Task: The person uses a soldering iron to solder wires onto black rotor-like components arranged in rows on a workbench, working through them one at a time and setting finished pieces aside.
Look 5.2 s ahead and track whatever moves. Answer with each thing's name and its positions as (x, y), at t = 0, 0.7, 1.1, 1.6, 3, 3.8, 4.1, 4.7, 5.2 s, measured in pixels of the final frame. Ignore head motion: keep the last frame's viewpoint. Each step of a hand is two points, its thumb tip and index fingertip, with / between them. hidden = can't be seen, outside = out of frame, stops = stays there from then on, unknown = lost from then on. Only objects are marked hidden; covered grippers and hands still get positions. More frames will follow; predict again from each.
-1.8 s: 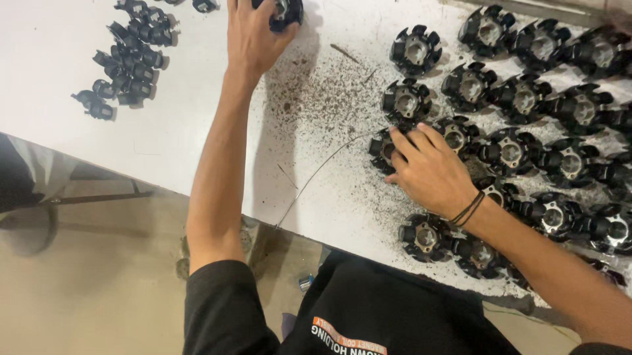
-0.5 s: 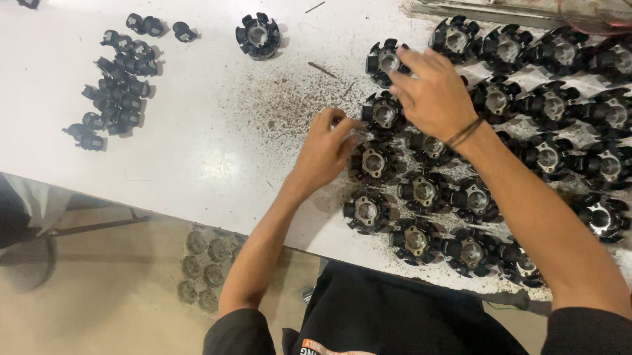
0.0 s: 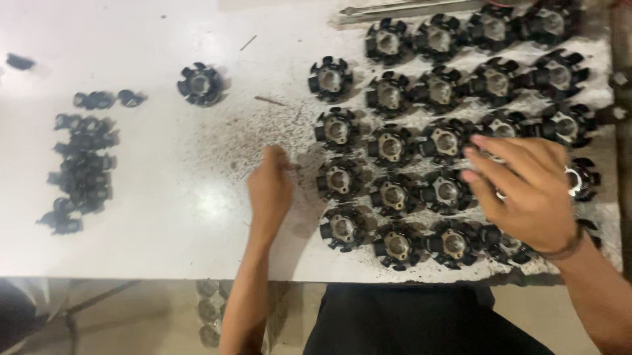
thin solder wire: (288, 168) (375, 211) (321, 200) (385, 261) (574, 293) (433, 258) (440, 259) (422, 262) (424, 262)
soldering iron with blue and cream handle: hidden hidden hidden outside (624, 300) outside outside outside outside
left hand: (280, 164)/(283, 158) (396, 204)/(419, 203) (359, 110)/(366, 107) (383, 256)/(392, 262) (585, 290)/(620, 290) (512, 259)/(531, 251) (520, 262)/(539, 253) (501, 203)/(526, 193) (511, 207)/(529, 200)
right hand: (476, 181)/(479, 162) outside outside outside outside/(629, 279) (627, 349)/outside outside outside outside

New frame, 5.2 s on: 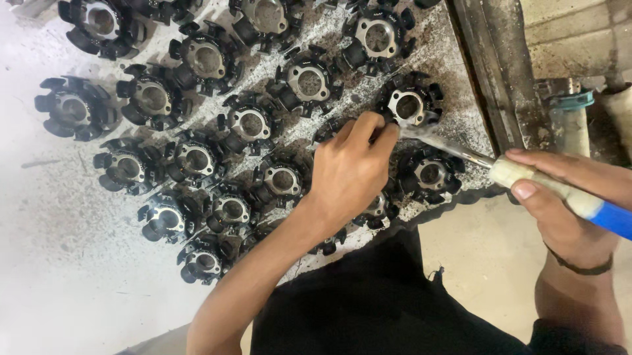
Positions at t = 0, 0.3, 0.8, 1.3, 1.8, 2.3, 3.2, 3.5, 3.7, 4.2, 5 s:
thin solder wire: (306, 252) (305, 253) (287, 222) (299, 222) (249, 230) (279, 194) (223, 221) (245, 158) (268, 155) (273, 162) (265, 174)
soldering iron with blue and cream handle: (538, 184) (536, 160) (522, 121) (519, 86) (515, 53) (492, 2) outside outside outside outside outside
left hand: (375, 149)/(387, 136) (374, 139)/(390, 125) (329, 84)/(351, 59) (353, 83)/(365, 66) outside outside outside outside outside outside outside
right hand: (512, 179)/(516, 153) (515, 173)/(513, 147) (504, 114)/(509, 91) (482, 83)/(484, 53) (502, 43)/(499, 21) outside outside outside outside outside outside

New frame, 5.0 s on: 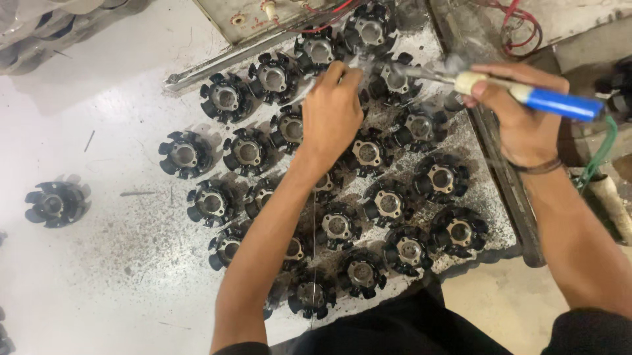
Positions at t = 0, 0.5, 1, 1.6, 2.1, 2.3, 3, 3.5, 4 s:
thin solder wire: (314, 222) (322, 227) (285, 217) (297, 215) (303, 213) (299, 210) (308, 249) (312, 245) (299, 279)
soldering iron with blue and cream handle: (496, 89) (501, 110) (477, 94) (415, 60) (401, 15) (444, 41) (446, 120) (441, 104) (481, 121)
left hand: (346, 82)/(356, 74) (376, 100)/(380, 95) (302, 59)/(306, 53) (305, 73)/(310, 64) (314, 62)/(317, 54) (299, 82)/(304, 68) (327, 125)/(337, 114) (336, 126)/(341, 111) (315, 139)/(320, 122)
right hand: (477, 82)/(475, 67) (480, 106)/(478, 90) (465, 84)/(457, 71) (400, 62)/(393, 50) (388, 17)/(388, 16) (421, 43)/(414, 47) (425, 117)/(423, 108) (416, 101)/(414, 90) (453, 125)/(448, 110)

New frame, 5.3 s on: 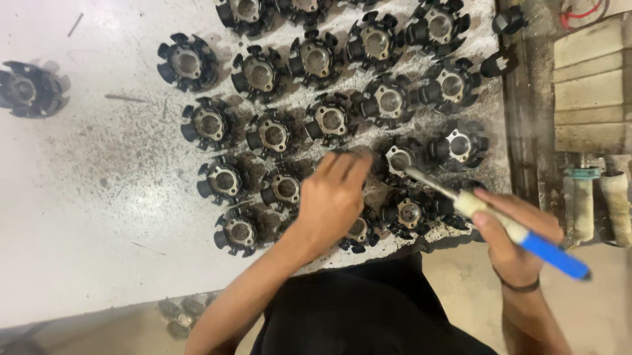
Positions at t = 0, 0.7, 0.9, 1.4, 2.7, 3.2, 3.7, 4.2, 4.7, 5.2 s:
thin solder wire: hidden hidden hidden (272, 266) (286, 270) (300, 263) (281, 270) (261, 277) (268, 275) hidden
soldering iron with blue and cream handle: (491, 217) (479, 247) (490, 230) (500, 158) (485, 311) (493, 314) (511, 304) (443, 314) (420, 330) (455, 268)
left hand: (350, 169)/(367, 148) (377, 187)/(384, 178) (375, 186)/(384, 175) (356, 117)/(371, 102) (367, 232)/(384, 220) (378, 237)/(392, 224) (349, 233)/(365, 222) (315, 254)/(337, 237) (329, 256)/(346, 240) (302, 220)/(315, 200)
right hand: (482, 205)/(487, 185) (453, 235)/(466, 210) (471, 225)/(479, 203) (488, 156)/(494, 134) (481, 303)/(483, 282) (478, 297)/(484, 275) (491, 293)/(491, 273) (434, 306)/(436, 283) (403, 314)/(411, 294) (448, 265)/(450, 253)

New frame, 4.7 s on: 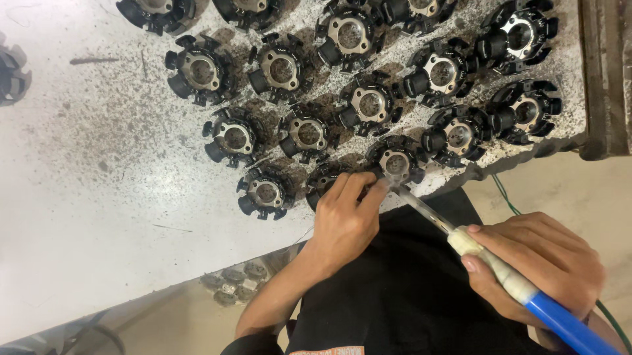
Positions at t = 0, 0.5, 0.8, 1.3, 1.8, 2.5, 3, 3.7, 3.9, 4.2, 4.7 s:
soldering iron with blue and cream handle: (489, 263) (521, 190) (503, 178) (495, 172) (470, 181) (529, 220) (532, 209) (503, 85) (500, 78) (487, 47) (507, 12)
left hand: (366, 204)/(383, 183) (340, 162)/(357, 131) (340, 154)/(351, 130) (349, 150)/(355, 129) (362, 140)/(364, 121) (365, 201)/(374, 185) (365, 206)/(372, 184) (327, 94)/(334, 74) (335, 88)/(341, 72) (344, 86)/(347, 70) (273, 8)/outside
right hand: (464, 250)/(473, 227) (512, 189)/(511, 174) (488, 172)/(491, 150) (468, 165)/(474, 143) (442, 182)/(446, 150) (515, 222)/(507, 194) (527, 214)/(512, 187) (492, 74)/(489, 61) (482, 64)/(482, 53) (460, 41)/(459, 17) (481, 11)/outside

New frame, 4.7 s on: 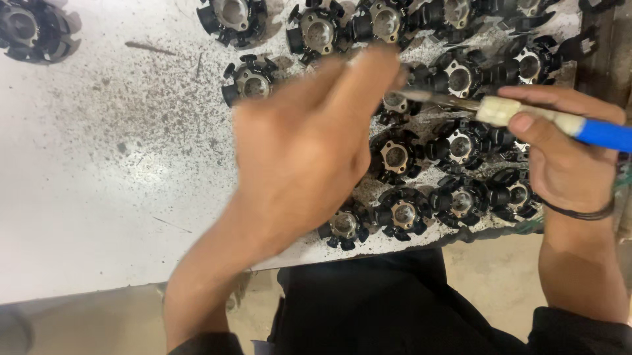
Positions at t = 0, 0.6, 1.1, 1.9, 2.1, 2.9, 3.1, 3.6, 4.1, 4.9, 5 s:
thin solder wire: hidden (272, 241) (276, 232) (262, 201) (257, 191) (285, 168) (288, 164) (273, 179) (263, 168) (273, 166) (271, 158)
soldering iron with blue and cream handle: (528, 118) (508, 81) (506, 50) (540, 20) outside outside outside outside outside outside outside
left hand: (362, 70)/(394, 56) (351, 59)/(362, 49) (357, 67)/(367, 50) unknown
right hand: (509, 112)/(513, 90) (488, 75)/(496, 53) (481, 40)/(490, 22) (528, 7)/outside outside outside outside outside outside outside outside

